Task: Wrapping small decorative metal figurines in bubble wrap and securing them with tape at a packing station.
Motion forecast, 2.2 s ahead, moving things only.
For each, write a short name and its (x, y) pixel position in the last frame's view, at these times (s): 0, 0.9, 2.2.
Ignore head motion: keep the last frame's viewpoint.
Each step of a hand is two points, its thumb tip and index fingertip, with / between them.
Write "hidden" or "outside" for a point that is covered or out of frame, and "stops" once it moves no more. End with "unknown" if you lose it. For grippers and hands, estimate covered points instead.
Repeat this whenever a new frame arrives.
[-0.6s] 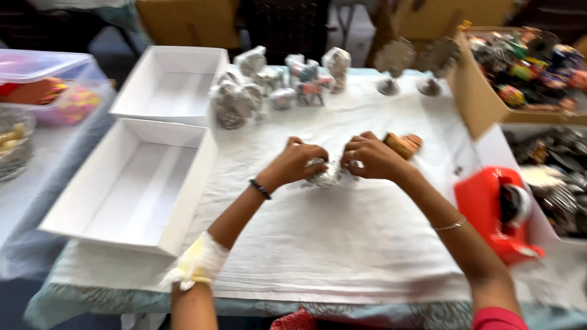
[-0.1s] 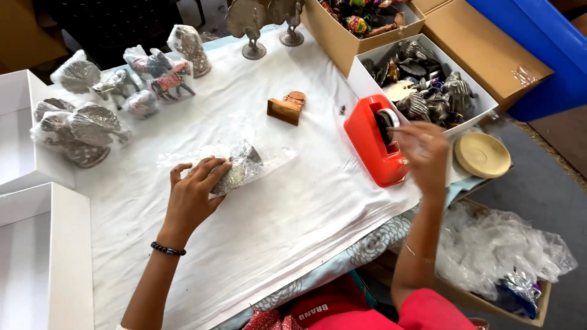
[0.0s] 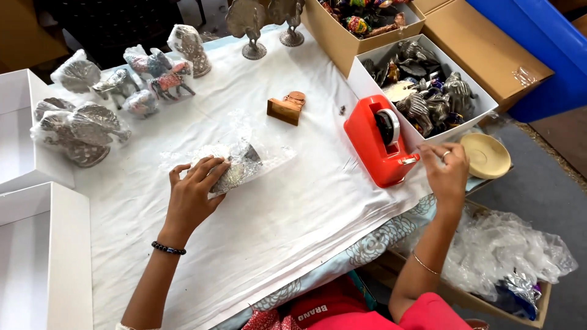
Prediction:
silver metal figurine in clear bubble wrap: (235, 166) (233, 167) (222, 166)
strip of clear tape: (415, 149) (407, 171) (226, 171)
left hand: (225, 197)/(228, 165) (225, 198)/(229, 167) (229, 191)/(213, 163)
right hand: (419, 148)/(424, 145) (414, 169)/(414, 173) (258, 139)/(226, 172)

